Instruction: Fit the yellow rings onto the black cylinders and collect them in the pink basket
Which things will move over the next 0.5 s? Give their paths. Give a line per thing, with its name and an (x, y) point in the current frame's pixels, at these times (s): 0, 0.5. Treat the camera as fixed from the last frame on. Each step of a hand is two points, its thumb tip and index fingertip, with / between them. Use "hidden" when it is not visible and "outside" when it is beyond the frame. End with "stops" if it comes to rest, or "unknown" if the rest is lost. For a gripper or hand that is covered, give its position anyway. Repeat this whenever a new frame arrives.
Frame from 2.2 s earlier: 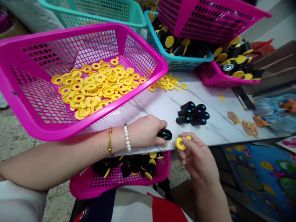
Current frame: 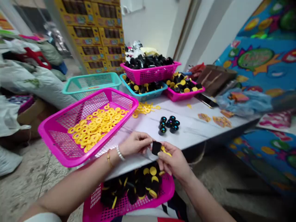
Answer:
black cylinder: (156, 148) (148, 141)
left hand: (155, 140)/(154, 146) (150, 143)/(153, 138)

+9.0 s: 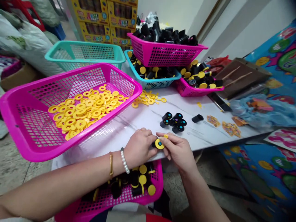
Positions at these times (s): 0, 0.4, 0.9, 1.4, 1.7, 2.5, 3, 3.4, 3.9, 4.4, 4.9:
yellow ring with cap: (160, 144) (160, 142) (160, 143) (159, 143) (159, 144) (158, 145) (142, 167) hidden hidden hidden hidden
black cylinder: (155, 144) (156, 143) (157, 146) (156, 145) (157, 149) (156, 149) (142, 170) hidden hidden hidden hidden
yellow ring with cap: hidden hidden hidden hidden hidden hidden hidden hidden (163, 143) (171, 149) (172, 146)
black cylinder: (164, 123) (164, 123) (164, 123) (164, 123) (164, 123) (164, 123) (164, 123) (164, 123) (164, 123) (163, 121) (155, 140)
left hand: (157, 149)/(156, 146) (161, 149)/(159, 150) (165, 142)/(162, 144) (157, 136)/(160, 148) (160, 138)/(161, 149) (163, 143)/(159, 145) (144, 123)/(143, 124) (139, 127)/(140, 126) (155, 132)/(150, 128) (170, 126)/(164, 120) (161, 150)/(159, 139)
right hand: (161, 137)/(156, 133) (159, 138)/(155, 135) (166, 136)/(156, 136) (157, 140)/(157, 140) (159, 141)/(158, 141) (159, 141)/(158, 138) (142, 162)/(140, 164) (134, 104)/(136, 106) (159, 147)/(166, 142) (170, 148)/(172, 145) (174, 145)/(176, 144)

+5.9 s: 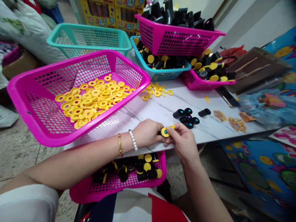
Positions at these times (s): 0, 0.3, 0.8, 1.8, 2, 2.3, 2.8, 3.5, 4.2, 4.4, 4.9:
yellow ring with cap: (166, 131) (165, 131) (167, 130) (167, 141) (167, 162) (152, 171) hidden hidden hidden hidden hidden
black cylinder: (160, 132) (160, 132) (163, 132) (162, 140) (165, 166) (154, 178) hidden hidden hidden hidden hidden
yellow ring with cap: hidden hidden hidden (146, 97) (146, 97) (150, 103) (188, 147) (186, 150) (162, 132) stops
black cylinder: (179, 113) (179, 113) (179, 113) (179, 113) (179, 113) (179, 113) (179, 113) (166, 127) (156, 132) (159, 135) (158, 131)
left hand: (166, 139)/(164, 135) (165, 139)/(163, 134) (168, 130)/(166, 136) (166, 151)/(162, 140) (158, 129)/(161, 118) (145, 106)/(146, 106) (181, 154)/(185, 144) (165, 131)/(166, 125) (164, 141)/(163, 136) (167, 131)/(163, 135) (167, 141)/(163, 135)
right hand: (166, 127)/(171, 130) (167, 126)/(171, 129) (167, 127)/(171, 129) (164, 144)/(168, 138) (162, 162)/(165, 160) (158, 166)/(157, 157) (185, 144)/(181, 141) (183, 147)/(182, 146) (163, 130)/(165, 130) (163, 130)/(166, 131) (166, 130)/(164, 130)

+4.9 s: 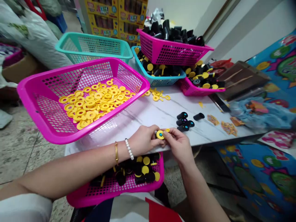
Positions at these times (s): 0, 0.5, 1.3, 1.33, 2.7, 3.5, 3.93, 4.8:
yellow ring with cap: (160, 134) (161, 134) (156, 170) (157, 171) hidden hidden hidden hidden
black cylinder: (156, 134) (158, 136) (152, 174) (152, 174) hidden hidden hidden hidden
yellow ring with cap: hidden hidden hidden hidden (178, 142) (165, 136) (165, 139) (165, 142)
black cylinder: (183, 128) (183, 128) (183, 128) (183, 128) (166, 134) (160, 137) (162, 140) (160, 142)
left hand: (165, 142)/(161, 137) (162, 143)/(162, 142) (160, 105)/(159, 98) (160, 104)/(158, 98) (170, 140)/(172, 134) (168, 145)/(164, 142) (167, 134)/(166, 144) (170, 149)/(162, 142)
right hand: (164, 132)/(162, 133) (159, 134)/(163, 134) (153, 169)/(154, 164) (154, 168)/(155, 164) (180, 138)/(180, 140) (167, 131)/(169, 135) (166, 131)/(170, 134) (166, 138)/(166, 139)

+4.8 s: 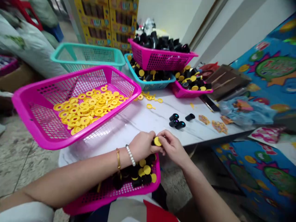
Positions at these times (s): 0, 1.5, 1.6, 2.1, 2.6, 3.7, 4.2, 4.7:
yellow ring with cap: (150, 106) (170, 139) (171, 140) (156, 134) (158, 133) (157, 136) stops
black cylinder: (174, 123) (174, 121) (171, 122) (150, 134) (153, 133) (153, 136) stops
left hand: (162, 148)/(156, 142) (177, 126)/(173, 119) (171, 127)/(170, 122) (159, 137)/(158, 134) (159, 138)/(156, 135) (162, 142)/(155, 138) (160, 144)/(153, 136) (154, 146)/(153, 138)
right hand: (158, 137)/(158, 139) (176, 138)/(173, 139) (176, 139)/(174, 139) (158, 131)/(160, 132) (156, 129)/(161, 131) (157, 131)/(159, 132) (158, 133)/(158, 134) (155, 139)/(158, 138)

